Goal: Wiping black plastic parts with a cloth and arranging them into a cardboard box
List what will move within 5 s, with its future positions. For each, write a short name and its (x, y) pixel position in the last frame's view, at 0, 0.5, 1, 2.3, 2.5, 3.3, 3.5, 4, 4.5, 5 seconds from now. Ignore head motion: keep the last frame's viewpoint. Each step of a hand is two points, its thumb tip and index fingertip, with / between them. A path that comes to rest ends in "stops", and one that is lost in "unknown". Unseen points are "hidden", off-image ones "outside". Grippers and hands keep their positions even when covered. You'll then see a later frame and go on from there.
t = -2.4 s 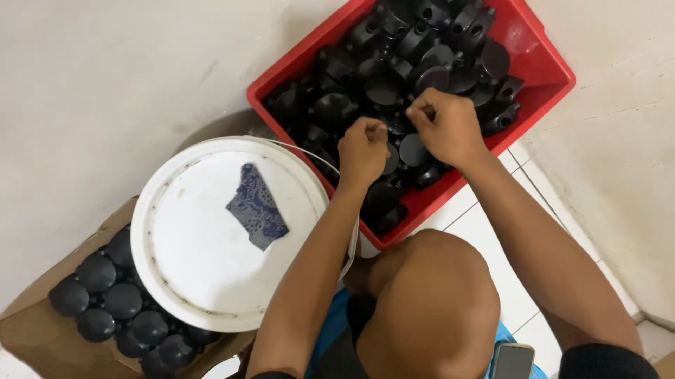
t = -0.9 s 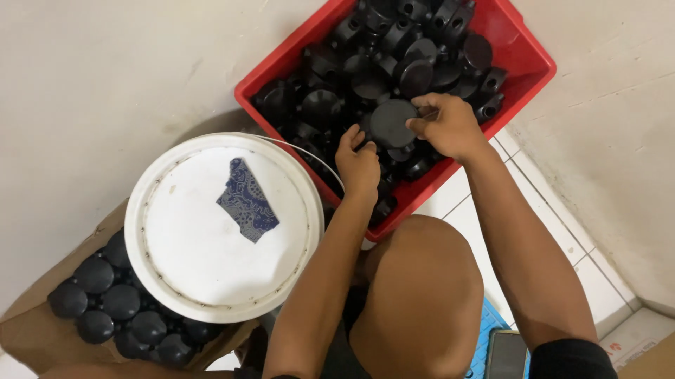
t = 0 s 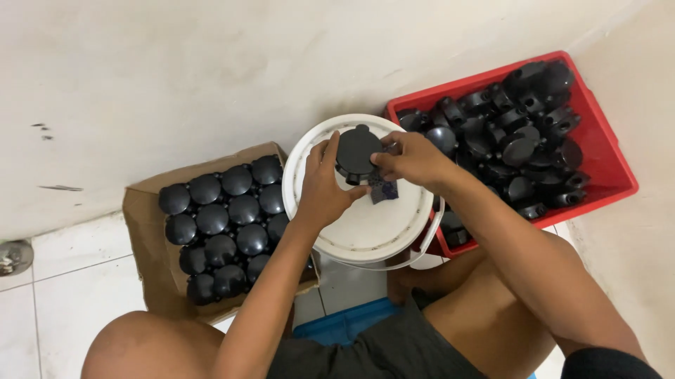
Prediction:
round black plastic part: (359, 153) (340, 176) (344, 176) (342, 176) (340, 178) (344, 177) (344, 178) (347, 177) (337, 177) (332, 180)
blue patterned cloth: (384, 186) (378, 170) (379, 160) (352, 180) (358, 157) (340, 178) (364, 173) (343, 186) (349, 151) (338, 162)
left hand: (368, 189)/(336, 133) (345, 204)/(322, 156) (346, 204)/(321, 157) (342, 203)/(324, 158) (341, 203)/(325, 157) (341, 202)/(324, 159) (341, 203)/(326, 158) (339, 206)/(329, 156) (335, 198)/(324, 158) (336, 195)/(327, 162)
right hand: (371, 156)/(377, 146) (377, 185)/(384, 171) (381, 178)/(381, 175) (352, 199)/(346, 199) (357, 170)/(348, 164) (342, 198)/(336, 196) (361, 186)/(357, 182) (348, 202)/(338, 201) (365, 156)/(352, 156) (353, 173)/(335, 152)

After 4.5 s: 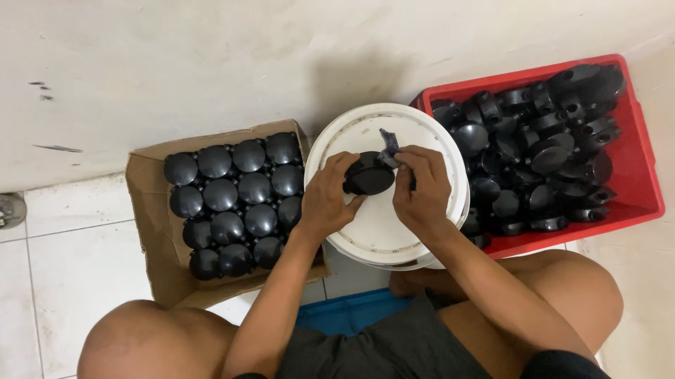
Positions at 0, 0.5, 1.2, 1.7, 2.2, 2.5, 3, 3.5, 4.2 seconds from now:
round black plastic part: (369, 175) (364, 177) (371, 175) (357, 165) (356, 164) (362, 166) stops
blue patterned cloth: (389, 149) (371, 157) (383, 162) (371, 189) (397, 149) (444, 148) (423, 152) (411, 157) (410, 148)
left hand: (363, 195)/(359, 153) (365, 193)/(361, 158) (362, 189)/(364, 162) (359, 182)/(340, 153) (356, 181)/(341, 152) (361, 183)/(347, 153) stops
right hand: (409, 160)/(395, 158) (389, 173)/(373, 149) (392, 182)/(379, 154) (353, 211)/(345, 184) (408, 153)/(407, 147) (435, 133)/(432, 139) (422, 147)/(420, 145) (410, 174)/(423, 139) (418, 168)/(417, 161)

